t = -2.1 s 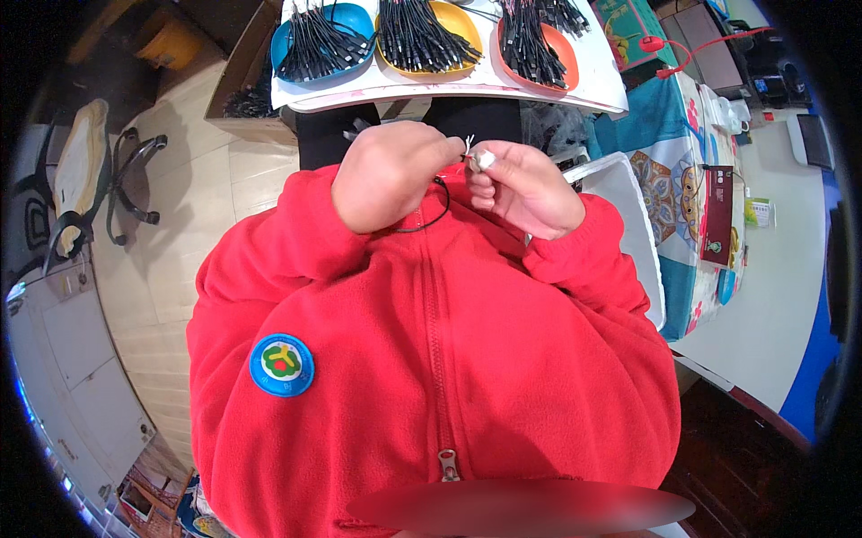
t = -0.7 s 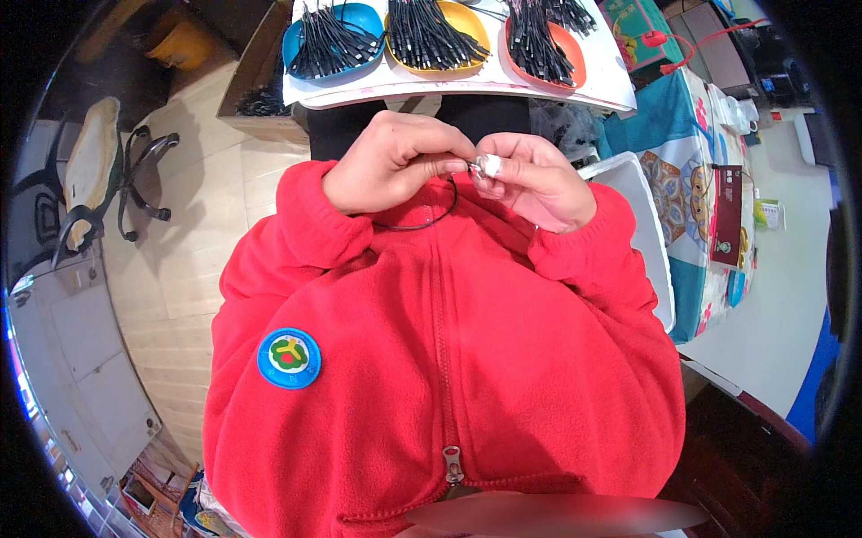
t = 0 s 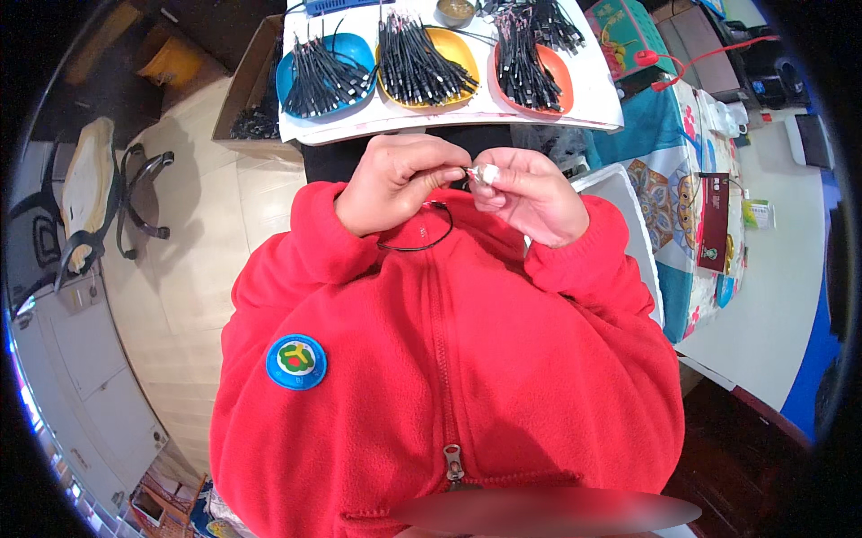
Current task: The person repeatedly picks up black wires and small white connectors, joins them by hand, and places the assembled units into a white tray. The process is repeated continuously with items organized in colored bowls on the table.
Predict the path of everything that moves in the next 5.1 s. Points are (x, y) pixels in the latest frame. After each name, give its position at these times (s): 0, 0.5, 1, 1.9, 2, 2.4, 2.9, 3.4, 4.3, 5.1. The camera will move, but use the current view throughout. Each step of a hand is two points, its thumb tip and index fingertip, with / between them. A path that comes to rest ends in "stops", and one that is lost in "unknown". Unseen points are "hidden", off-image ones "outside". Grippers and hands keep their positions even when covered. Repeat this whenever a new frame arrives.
black multi-head cable assembly: (448, 218) (422, 177) (436, 81) (389, 115) (383, 119) (375, 125) (386, 114) (345, 132) (350, 132) (720, 257)
left hand: (454, 171)/(461, 163) (445, 111)/(467, 115) (434, 84)/(445, 79) (454, 1)/(448, 2) (449, 6)/(444, 7) (446, 16)/(445, 16) outside outside outside (482, 74)/(492, 48)
right hand: (487, 174)/(478, 179) (473, 114)/(483, 100) (460, 93)/(468, 65) (493, 82)/(493, 72) (492, 88)/(492, 76) (498, 91)/(499, 79) (497, 96)/(496, 83) (491, 103)/(487, 88) (494, 106)/(492, 92) (736, 261)/(717, 247)

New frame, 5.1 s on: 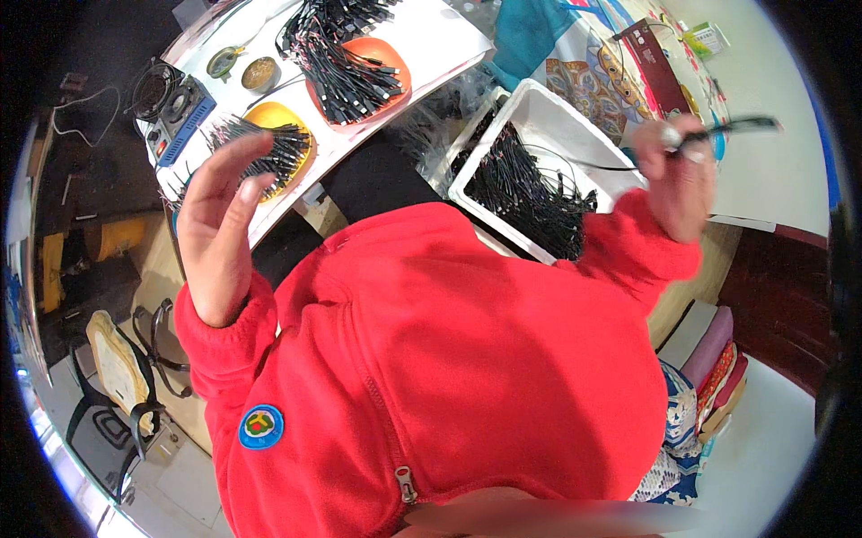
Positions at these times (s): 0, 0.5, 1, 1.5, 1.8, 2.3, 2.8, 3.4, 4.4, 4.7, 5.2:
black multi-head cable assembly: (660, 148) (550, 159) hidden hidden hidden hidden hidden hidden hidden hidden hidden
short black connector cable: hidden hidden hidden (169, 233) (183, 239) (203, 243) (217, 252) (227, 246) (225, 238) (233, 235) (236, 242)
short black connector cable: hidden hidden hidden hidden hidden (247, 132) (218, 225) (226, 235) (224, 227) (232, 226) (236, 233)
left hand: (251, 184)/(250, 143) (220, 253)/(215, 241) (203, 196)/(197, 209) (164, 218)/(162, 223) (167, 226)/(168, 217) (185, 225)/(192, 217) (196, 233)/(198, 212) (224, 246)/(229, 236) (222, 245)/(225, 232) (231, 241)/(235, 229) (229, 248)/(234, 236)
right hand: (684, 142)/(651, 137) (528, 179)/(536, 179) (454, 137)/(465, 133) (273, 125)/(279, 116) (276, 124)/(282, 117) (254, 136)/(258, 127) (258, 238)/(254, 227) (214, 207)/(217, 209) (234, 214)/(230, 204) (242, 219)/(236, 207) (239, 217)/(232, 212)

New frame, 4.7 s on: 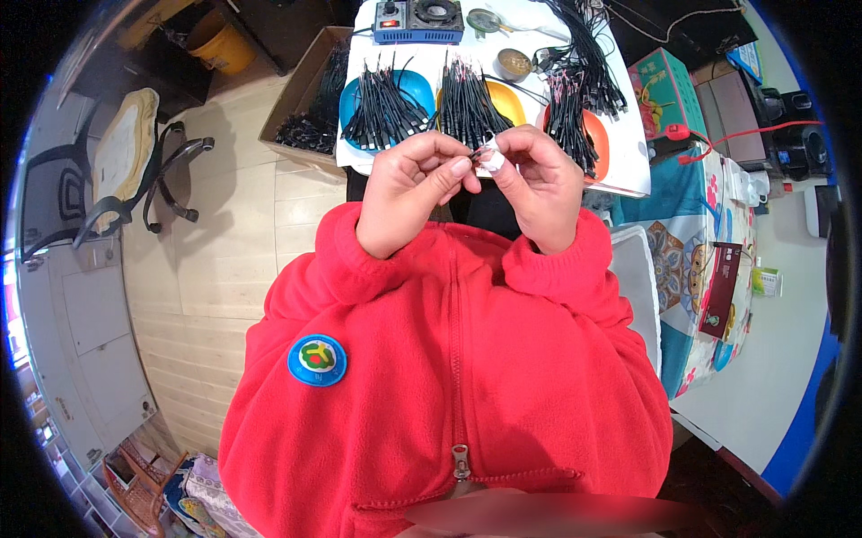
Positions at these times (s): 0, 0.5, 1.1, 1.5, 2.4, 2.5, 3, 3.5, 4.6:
short black connector cable: (465, 160) (468, 168) (485, 184) (487, 168) (494, 231) (489, 249) (504, 210) (488, 188) (470, 156)
short black connector cable: (473, 155) (476, 163) (489, 182) (492, 164) hidden hidden hidden hidden hidden
short black connector cable: hidden hidden hidden (572, 129) (529, 197) (531, 195) (513, 209) (495, 184) hidden
left hand: (462, 163)/(470, 159) (460, 166)/(471, 163) (478, 188)/(491, 177) (480, 164)/(489, 161) (513, 177)/(522, 173) (511, 193)/(522, 189) (502, 211)/(509, 205) (485, 185)/(499, 187) (473, 148)/(483, 154)
right hand: (489, 160)/(489, 147) (496, 158)/(483, 146) (505, 164)/(489, 151) (579, 130)/(585, 132) (529, 228)/(537, 214) (551, 210)/(551, 191) (531, 211)/(532, 206) (520, 179)/(505, 170) (605, 63)/(611, 67)

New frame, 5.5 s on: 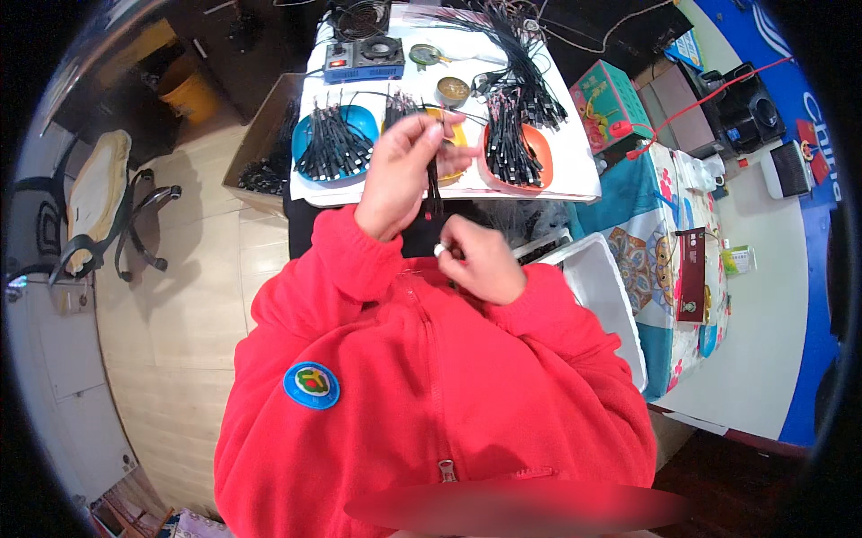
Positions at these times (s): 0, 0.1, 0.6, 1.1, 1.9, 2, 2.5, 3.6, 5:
short black connector cable: (432, 175) (406, 160) (436, 268) (411, 282) (409, 206) (407, 205) (412, 229) (423, 243) (405, 284)
long black USB cable: (439, 215) (414, 207) (428, 210) (429, 232) (416, 265) (415, 267) (416, 230) hidden hidden
left hand: (435, 127)/(450, 132) (409, 108)/(426, 110) (426, 267)/(441, 271) (398, 266)/(414, 280) (412, 204)/(418, 196) (407, 200)/(413, 194) (405, 233)/(415, 232) (424, 245)/(437, 250) (426, 260)/(438, 267)
right hand: (448, 252)/(456, 243) (432, 265)/(439, 256) (446, 173)/(428, 163) (432, 213)/(422, 205) (408, 221)/(411, 215) (419, 222)/(421, 211) (432, 242)/(432, 216) (453, 230)/(439, 223) (438, 246)/(427, 227)

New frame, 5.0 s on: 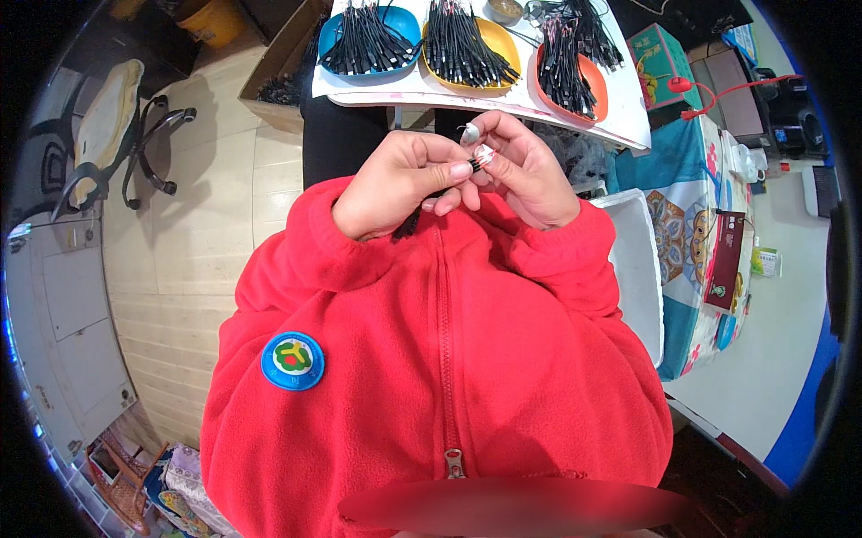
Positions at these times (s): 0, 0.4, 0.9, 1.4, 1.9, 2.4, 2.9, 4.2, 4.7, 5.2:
short black connector cable: (438, 192) (461, 159) (461, 162) (465, 158) (450, 153) (463, 174) (472, 163) (468, 186) (454, 186) (433, 202)
left hand: (468, 165)/(480, 177) (463, 158)/(474, 168) (460, 164)/(471, 173) (462, 160)/(471, 168) (454, 160)/(463, 166) (461, 171)/(468, 183) (454, 180)/(469, 164) (461, 190)/(467, 182) (450, 193)/(462, 188) (437, 178)/(448, 170)
right hand: (483, 151)/(472, 129) (481, 143)/(473, 116) (470, 151)/(482, 105) (481, 141)/(482, 113) (524, 121)/(524, 140) (499, 173)/(495, 156) (483, 168)/(478, 165) (487, 199)/(491, 179) (483, 195)/(484, 179) (495, 190)/(497, 163)

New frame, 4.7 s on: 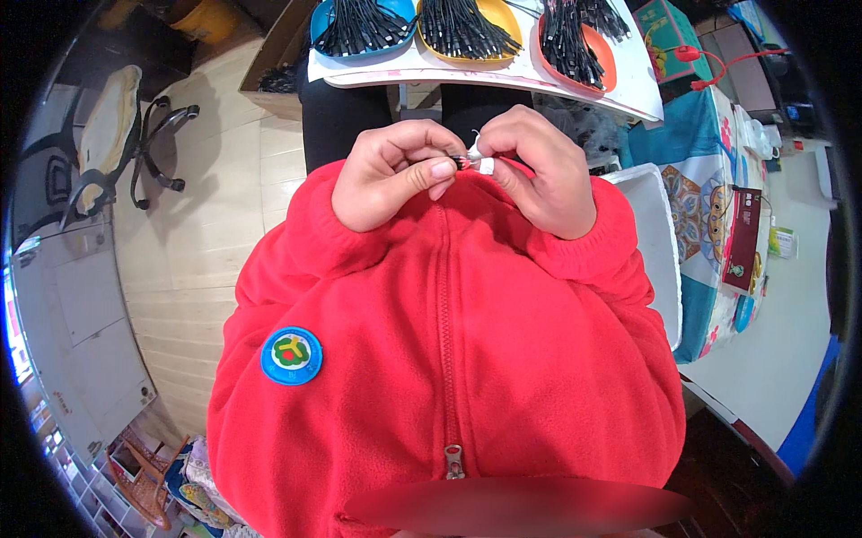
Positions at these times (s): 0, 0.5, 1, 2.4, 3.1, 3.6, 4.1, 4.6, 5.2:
short black connector cable: (455, 160) (434, 178) (460, 157) (462, 189) (516, 39) outside hidden hidden outside
long black USB cable: hidden hidden hidden hidden hidden (468, 23) (416, 68) (414, 70) (383, 67)
left hand: (451, 167)/(464, 163) (436, 153)/(448, 143) (449, 158)/(458, 156) (483, 125)/(504, 125) (509, 38)/(520, 42) outside outside outside outside
right hand: (487, 169)/(486, 151) (499, 163)/(500, 135) (480, 147)/(463, 153) (503, 131)/(521, 118) (530, 38)/(533, 40) (525, 50)/(516, 44) (526, 49)/(516, 41) (522, 47)/(513, 40) (507, 65)/(499, 55)

